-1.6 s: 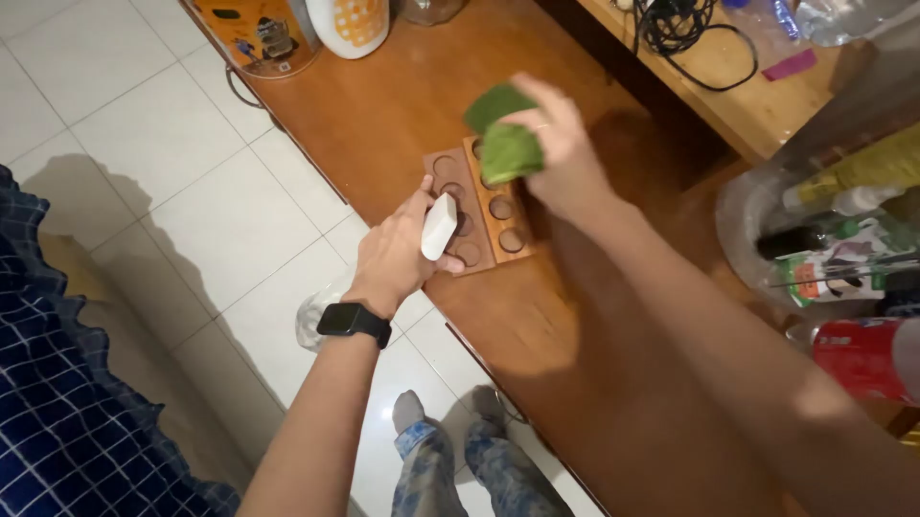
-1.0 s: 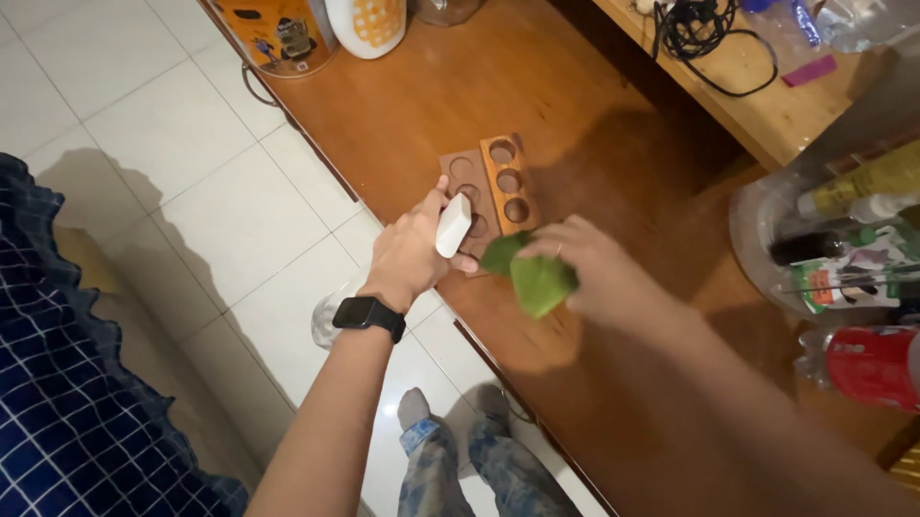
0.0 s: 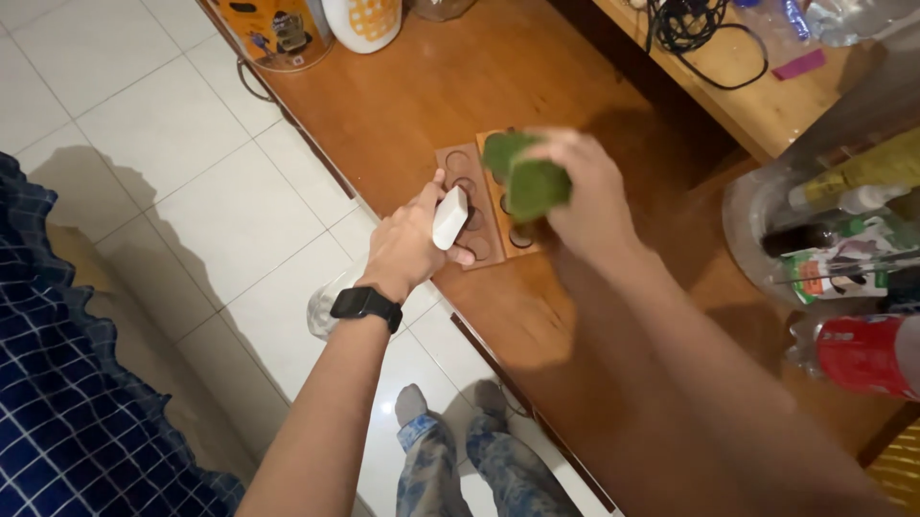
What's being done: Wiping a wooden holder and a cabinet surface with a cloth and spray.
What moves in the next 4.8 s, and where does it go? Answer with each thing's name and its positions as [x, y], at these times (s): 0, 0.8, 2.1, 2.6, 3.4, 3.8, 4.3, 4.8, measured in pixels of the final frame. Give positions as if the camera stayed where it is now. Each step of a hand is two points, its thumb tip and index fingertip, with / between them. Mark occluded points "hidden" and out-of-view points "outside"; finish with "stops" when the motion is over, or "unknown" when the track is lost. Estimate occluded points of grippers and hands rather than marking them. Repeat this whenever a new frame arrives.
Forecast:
green cloth: [526, 177] [513, 197] [556, 216] [549, 157] [572, 215] [559, 183] [588, 267] [559, 205]
clear spray bottle with white trigger head: [447, 221] [450, 220] [444, 220] [449, 222] [454, 228] [451, 227] [463, 240] [458, 273]
wooden holder with eight round holes: [486, 201] [486, 201] [486, 201] [486, 201] [486, 201] [486, 201] [498, 206] [466, 196]
left hand: [472, 264]/[444, 182] [474, 266]/[447, 190] [469, 262]/[439, 183] [470, 264]/[448, 198] [475, 271]/[455, 202] [474, 267]/[449, 185] [491, 269]/[451, 191] [496, 286]/[463, 244]
right hand: [535, 190]/[525, 158] [534, 214]/[516, 178] [555, 212]/[555, 185] [547, 147]/[549, 131] [559, 200]/[564, 194] [543, 164]/[543, 153] [575, 258]/[579, 236] [536, 222]/[570, 178]

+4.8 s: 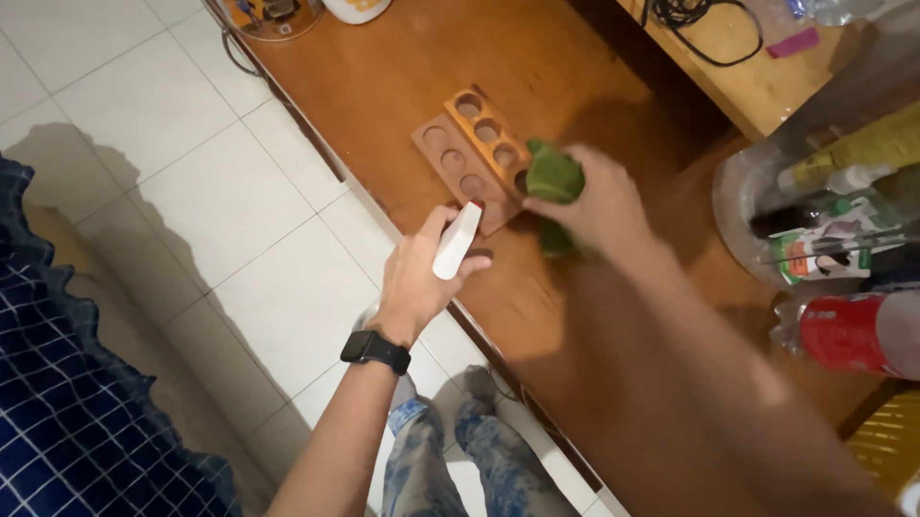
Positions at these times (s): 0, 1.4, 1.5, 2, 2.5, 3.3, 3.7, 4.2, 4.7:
green cloth: [553, 184] [636, 282] [631, 289] [640, 329] [621, 328] [629, 297] [612, 257] [609, 143] [554, 47]
clear spray bottle with white trigger head: [453, 247] [495, 374] [498, 392] [481, 438] [458, 443] [407, 408] [465, 303] [426, 138] outside
left hand: [491, 260]/[459, 218] [559, 412]/[523, 353] [556, 435]/[524, 376] [551, 496]/[518, 402] [526, 492]/[488, 423] [474, 440]/[438, 398] [531, 328]/[498, 288] [521, 107]/[472, 12] outside
right hand: [530, 200]/[564, 158] [772, 256]/[650, 225] [773, 260]/[647, 230] [790, 300]/[640, 263] [744, 314]/[619, 258] [780, 282]/[643, 219] [723, 224]/[607, 189] [700, 101]/[611, 100] outside/[567, 6]

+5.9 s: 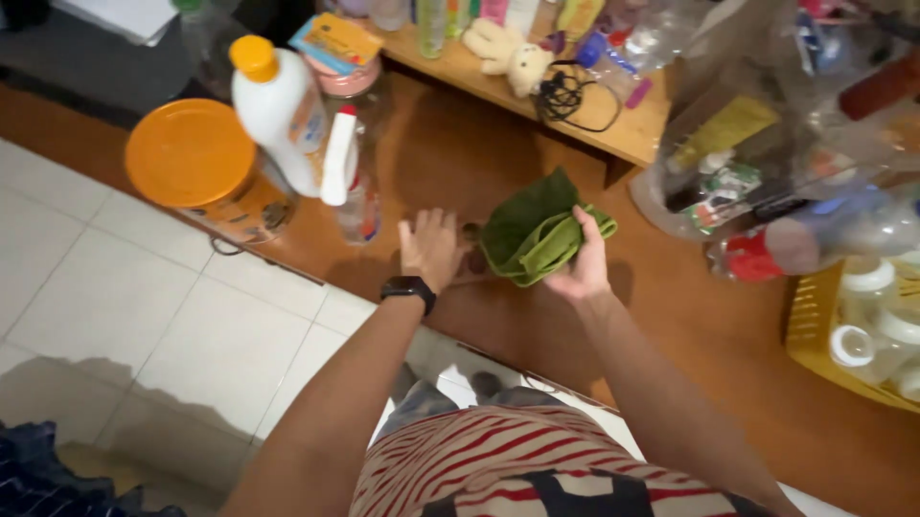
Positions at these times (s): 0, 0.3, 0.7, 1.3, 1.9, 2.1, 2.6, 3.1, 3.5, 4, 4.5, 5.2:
green cloth: [538, 230] [584, 251] [642, 247] [635, 449] outside outside outside outside outside outside outside outside
wooden holder with eight round holes: [470, 256] [499, 289] [509, 284] [480, 492] outside outside outside outside outside outside outside outside
left hand: [464, 248]/[451, 215] [506, 295]/[469, 249] [521, 296]/[494, 277] outside/[399, 468] outside outside outside outside outside outside outside outside/[410, 510]
right hand: [578, 208]/[545, 202] [622, 226]/[588, 219] [698, 220]/[648, 211] [634, 496]/[633, 399] outside outside outside outside outside outside outside outside

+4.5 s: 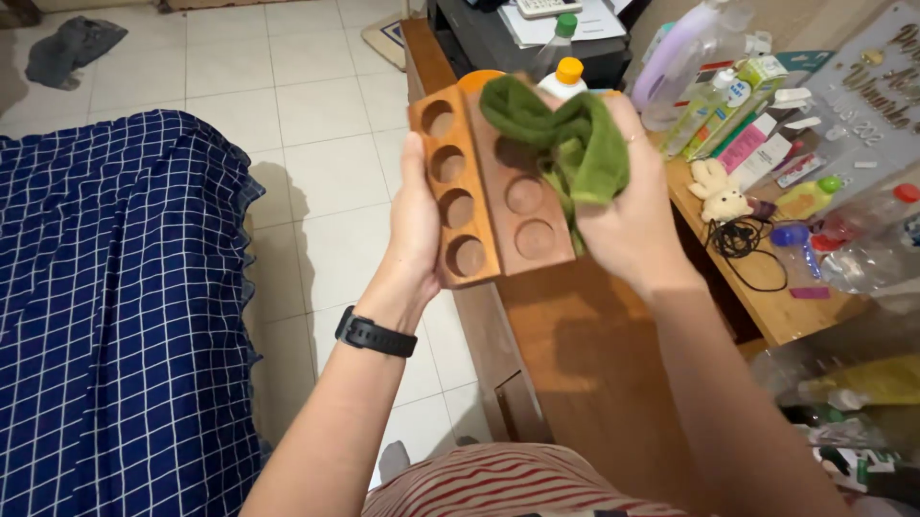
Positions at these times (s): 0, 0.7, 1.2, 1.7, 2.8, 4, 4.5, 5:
green cloth: [566, 139] [554, 203] [543, 241] [541, 149] [561, 255] [538, 192] [497, 304] [612, 265]
wooden holder with eight round holes: [489, 184] [484, 209] [462, 194] [481, 208] [466, 208] [471, 227] [451, 217] [442, 212]
left hand: [411, 139]/[470, 143] [419, 165]/[477, 167] [398, 163]/[458, 165] [431, 167]/[454, 196] [414, 165]/[449, 186] [422, 184]/[445, 218] [402, 182]/[432, 217] [379, 187]/[435, 181]
right hand: [554, 163]/[554, 120] [551, 221]/[535, 174] [548, 242]/[528, 200] [531, 113]/[549, 98] [530, 241]/[530, 222] [519, 166]/[524, 151] [476, 293]/[467, 267] [590, 229]/[578, 204]

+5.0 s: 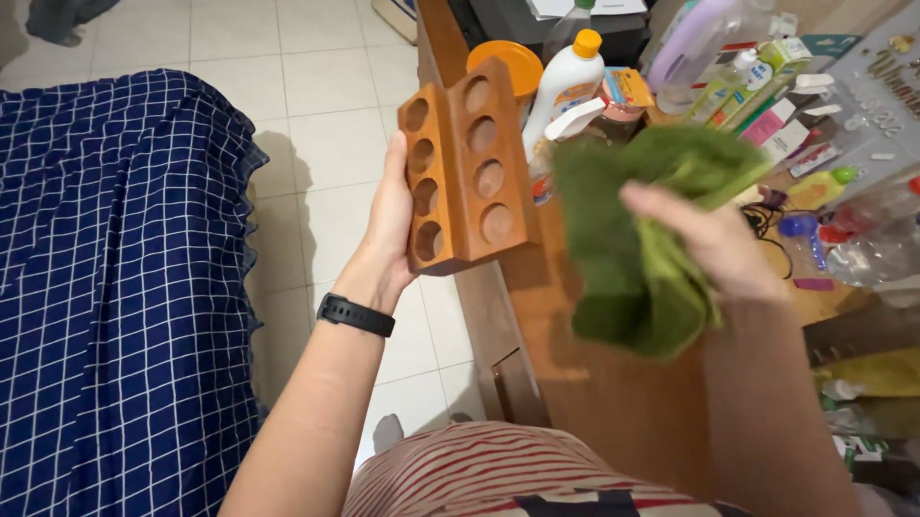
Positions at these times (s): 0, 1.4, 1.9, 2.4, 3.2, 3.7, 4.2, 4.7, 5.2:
green cloth: [643, 237] [631, 136] [559, 162] [613, 144] [606, 177] [599, 161] [571, 191] [593, 130] [477, 309]
wooden holder with eight round holes: [463, 168] [500, 204] [496, 211] [502, 179] [501, 198] [491, 203] [505, 218] [497, 229] [461, 196]
left hand: [398, 135]/[456, 134] [454, 147]/[471, 168] [492, 194]/[467, 179] [503, 212]/[463, 177] [503, 233]/[463, 188] [414, 167]/[472, 163] [467, 171]/[455, 169] [434, 153]/[510, 156] [388, 151]/[488, 146]
right hand: [625, 197]/[612, 169] [613, 128]/[625, 100] [536, 179]/[544, 137] [606, 151]/[615, 114] [590, 185]/[597, 151] [557, 187]/[569, 149] [526, 191]/[557, 167] [572, 139]/[591, 93] [484, 316]/[444, 272]

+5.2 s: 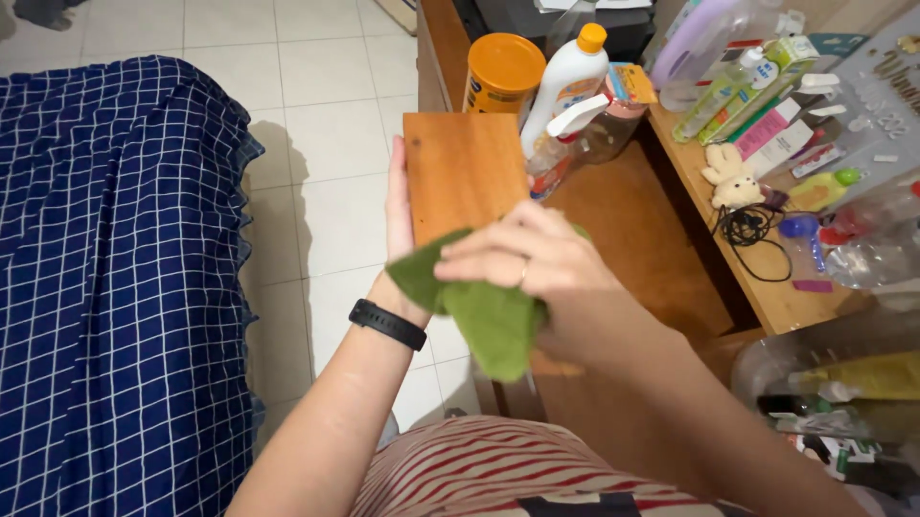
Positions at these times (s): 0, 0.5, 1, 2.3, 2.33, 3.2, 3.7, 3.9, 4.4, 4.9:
green cloth: [482, 304] [498, 168] [496, 314] [595, 162] [595, 170] [580, 249] [579, 274] [624, 219] [580, 181] [597, 155]
wooden holder with eight round holes: [466, 187] [483, 239] [475, 193] [491, 194] [486, 193] [509, 172] [507, 175] [507, 186] [532, 231] [548, 211]
left hand: [391, 138]/[495, 135] [427, 145]/[495, 137] [402, 143]/[491, 139] [419, 152]/[474, 138] [415, 152]/[468, 137] [466, 127]/[492, 133] [459, 161]/[440, 148] [474, 164]/[467, 154] [523, 175]/[520, 148] [534, 158]/[534, 129]
right hand: [488, 311]/[448, 265] [500, 175]/[478, 130] [506, 314]/[460, 283] [575, 169]/[577, 136] [578, 178]/[582, 142] [542, 240]/[578, 205] [571, 221]/[568, 234] [607, 192]/[632, 170] [555, 157]/[562, 130] [590, 140]/[595, 104]

